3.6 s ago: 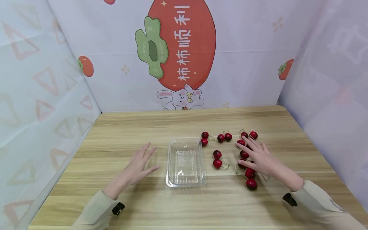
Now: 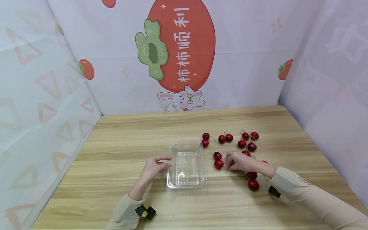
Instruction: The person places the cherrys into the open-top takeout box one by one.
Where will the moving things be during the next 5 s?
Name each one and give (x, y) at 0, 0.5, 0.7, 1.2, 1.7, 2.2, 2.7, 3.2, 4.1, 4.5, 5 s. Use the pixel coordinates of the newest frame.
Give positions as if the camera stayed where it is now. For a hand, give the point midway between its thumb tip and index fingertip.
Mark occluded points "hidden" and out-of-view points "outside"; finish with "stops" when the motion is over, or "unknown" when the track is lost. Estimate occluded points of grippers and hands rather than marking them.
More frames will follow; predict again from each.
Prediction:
pair of red cherries: (218, 160) (218, 157) (218, 153) (213, 148) (206, 145) (200, 144) (195, 146) (193, 149) (194, 154) (193, 154) (191, 156)
right hand: (229, 170) (230, 165) (230, 162) (225, 156) (218, 153) (211, 151) (206, 151) (203, 150) (200, 153) stops

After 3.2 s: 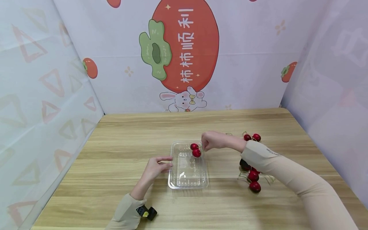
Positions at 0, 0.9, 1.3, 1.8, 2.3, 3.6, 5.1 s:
right hand: (205, 151) (202, 154) (201, 154) (201, 153) (205, 144) (214, 139) (215, 143)

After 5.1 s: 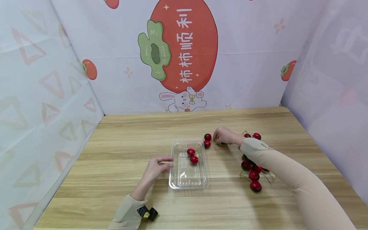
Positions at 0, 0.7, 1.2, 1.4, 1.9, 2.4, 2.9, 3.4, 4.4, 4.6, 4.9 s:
pair of red cherries: (208, 141) (208, 142) (208, 142) (208, 141) (208, 140) (207, 135) (203, 133) (195, 136) (186, 149) (185, 150) (184, 152)
right hand: (215, 142) (215, 142) (216, 141) (216, 140) (214, 137) (213, 132) (211, 129) (204, 132) (193, 143) (192, 145) (192, 146)

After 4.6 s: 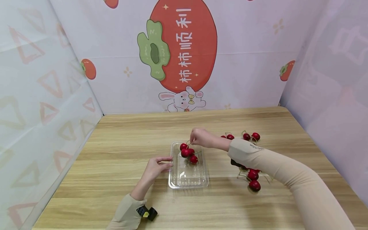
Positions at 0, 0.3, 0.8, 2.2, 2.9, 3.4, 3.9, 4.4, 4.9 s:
right hand: (192, 144) (191, 146) (190, 147) (192, 150) (193, 147) (198, 145) (207, 140) (214, 134) (218, 131)

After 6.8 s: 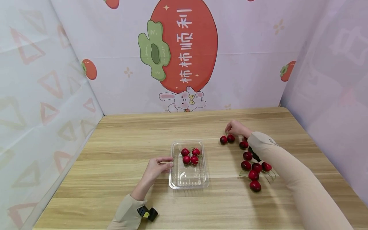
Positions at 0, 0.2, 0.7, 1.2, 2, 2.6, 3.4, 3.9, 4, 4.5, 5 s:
pair of red cherries: (227, 139) (227, 139) (227, 139) (227, 139) (229, 140) (229, 140) (227, 136) (222, 136) (221, 136) (214, 136) (205, 138)
right hand: (229, 133) (228, 133) (228, 133) (228, 133) (227, 130) (230, 129) (229, 128) (225, 127) (224, 127) (219, 127) (210, 129)

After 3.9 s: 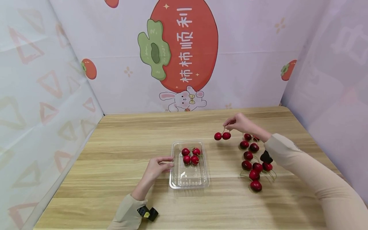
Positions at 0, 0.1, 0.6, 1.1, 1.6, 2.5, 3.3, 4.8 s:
pair of red cherries: (223, 136) (221, 136) (215, 136) (205, 138) (195, 141) (185, 147) (182, 151) (182, 155)
right hand: (226, 127) (225, 127) (219, 127) (210, 129) (201, 132) (189, 139) (186, 145) (186, 152)

